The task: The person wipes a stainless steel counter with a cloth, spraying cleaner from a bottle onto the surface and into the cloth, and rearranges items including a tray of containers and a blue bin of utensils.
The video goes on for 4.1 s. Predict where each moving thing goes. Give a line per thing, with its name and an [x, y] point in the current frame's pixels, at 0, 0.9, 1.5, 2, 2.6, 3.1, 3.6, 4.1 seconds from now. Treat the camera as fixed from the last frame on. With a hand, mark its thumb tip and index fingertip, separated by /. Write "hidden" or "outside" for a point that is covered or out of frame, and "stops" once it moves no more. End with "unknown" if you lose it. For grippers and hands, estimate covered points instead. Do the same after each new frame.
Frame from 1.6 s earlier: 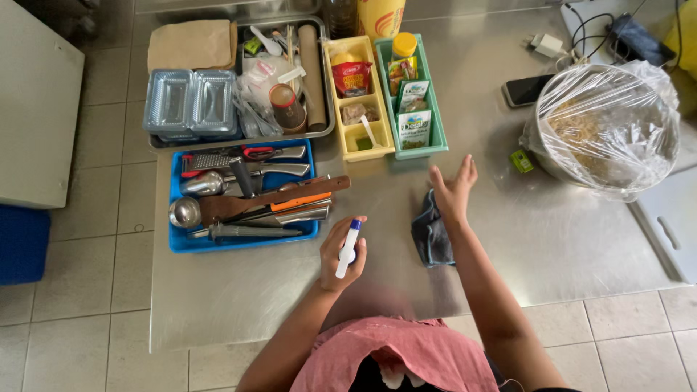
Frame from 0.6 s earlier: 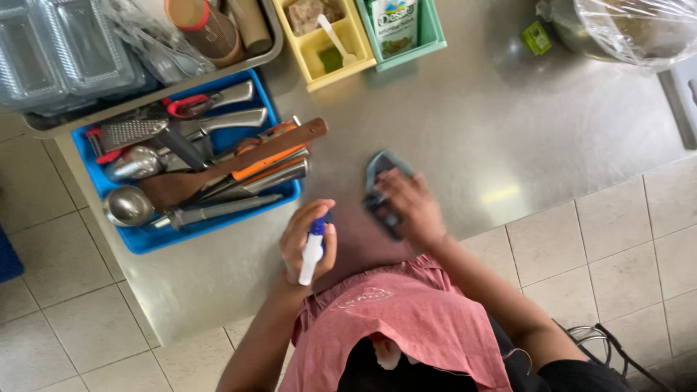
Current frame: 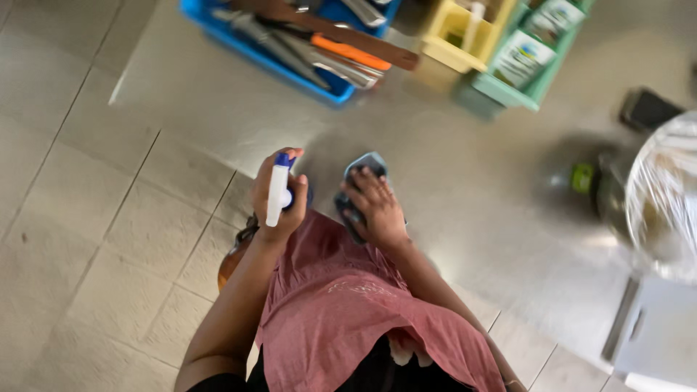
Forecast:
blue spray bottle with white trigger head: [281, 192] [135, 268] [278, 382] outside outside outside [178, 347] [156, 327]
dark gray cloth with blue trim: [360, 193] [134, 144] [326, 253] [412, 250] [424, 192] [299, 264] [185, 159] [121, 122]
left hand: [300, 173]/[291, 153] [180, 228]/[156, 219] [289, 299]/[272, 290] [318, 307]/[298, 302] [303, 300]/[284, 293] [267, 311]/[249, 304] [212, 281]/[194, 274] [201, 269]/[183, 265]
right hand: [362, 205]/[362, 177] [177, 180]/[149, 118] [328, 244]/[310, 196] [386, 220]/[390, 172] [390, 166]/[412, 114] [310, 230]/[290, 193] [215, 149]/[195, 104] [166, 123]/[145, 77]

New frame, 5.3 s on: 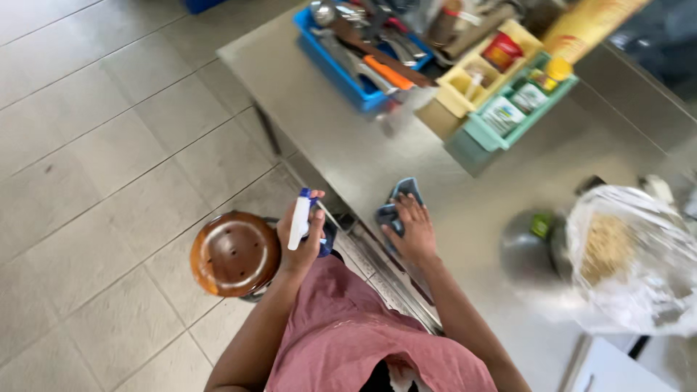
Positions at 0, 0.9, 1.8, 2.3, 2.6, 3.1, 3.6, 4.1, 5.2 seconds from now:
blue spray bottle with white trigger head: [307, 223] [408, 173] [423, 175] [423, 175] [423, 175] [423, 175] [423, 175] [423, 175] [447, 163]
dark gray cloth with blue trim: [399, 208] [454, 216] stops
small green packet: [540, 225] [540, 225] [491, 190] [418, 232] [397, 227] [388, 228] [376, 238] [351, 202] [504, 27]
left hand: [321, 212]/[314, 195] [411, 176]/[414, 162] [394, 201]/[366, 168] [391, 224]/[392, 218] [368, 220]/[378, 217] [365, 222]/[373, 218] [357, 236]/[360, 225] [341, 212]/[337, 205] [456, 172]/[459, 148]
right hand: [384, 228]/[393, 200] [501, 242]/[518, 237] [479, 203]/[484, 192] [413, 235]/[410, 219] [399, 234]/[397, 216] [391, 233]/[388, 215] [382, 245]/[377, 228] [413, 191]/[423, 182] [509, 35]/[520, 26]

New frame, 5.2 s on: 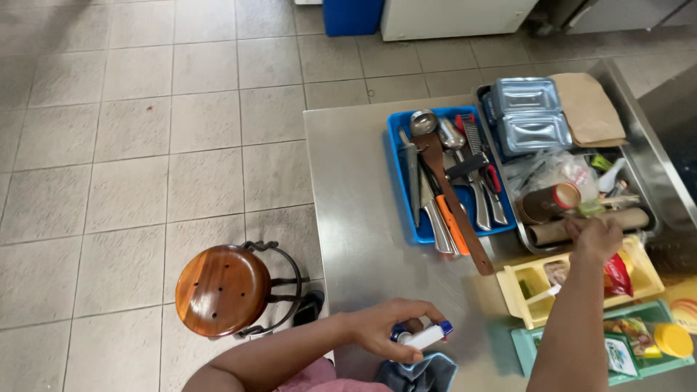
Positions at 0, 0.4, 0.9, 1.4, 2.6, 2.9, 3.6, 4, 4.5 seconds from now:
blue spray bottle with white trigger head: [419, 335] [415, 340] [407, 345] [379, 329] [336, 348] [390, 381] outside [439, 383] outside
dark gray cloth with blue trim: [419, 375] [419, 375] [419, 375] [384, 381] outside outside outside outside outside
left hand: [415, 359]/[442, 329] [397, 370]/[444, 328] [380, 387]/[435, 324] [392, 353]/[400, 307] [348, 370]/[363, 322] outside/[423, 370] outside outside/[471, 386] outside
right hand: [595, 217]/[613, 215] [545, 272]/[556, 266] [465, 296]/[478, 280] [395, 339]/[411, 321] outside outside [575, 389]/outside outside outside

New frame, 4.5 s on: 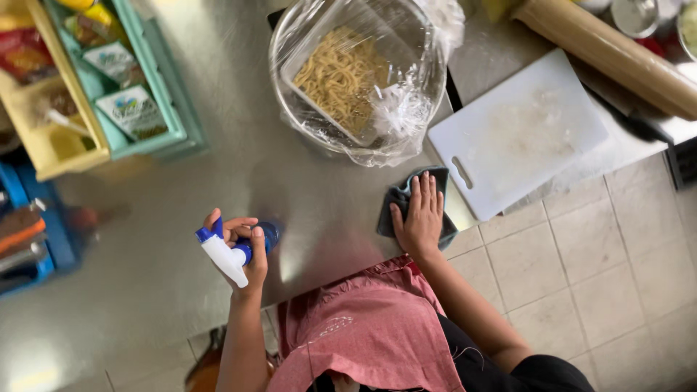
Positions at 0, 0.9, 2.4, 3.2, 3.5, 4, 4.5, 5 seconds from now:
blue spray bottle with white trigger head: [237, 250] outside outside [258, 359] [274, 324] [292, 307] [317, 291] [317, 291]
dark gray cloth with blue trim: [416, 210] [215, 341] [430, 253] [395, 195] [403, 155] [380, 178] [404, 143] [438, 130]
plastic-wrapped steel bowl of noodles: [359, 74] [359, 74] [359, 74] [359, 74] [352, 35] [331, 10] stops
left hand: [257, 227]/[216, 210] outside outside [274, 354]/[244, 311] [289, 319]/[262, 279] [306, 299]/[263, 265] [336, 284]/[298, 247] [334, 286]/[297, 248]
right hand: [393, 204]/[416, 176] [241, 327]/[208, 287] [396, 213]/[391, 187] [399, 125]/[397, 129] [401, 88]/[400, 85] [332, 166]/[335, 154] [363, 147]/[363, 116] [399, 133]/[403, 104]

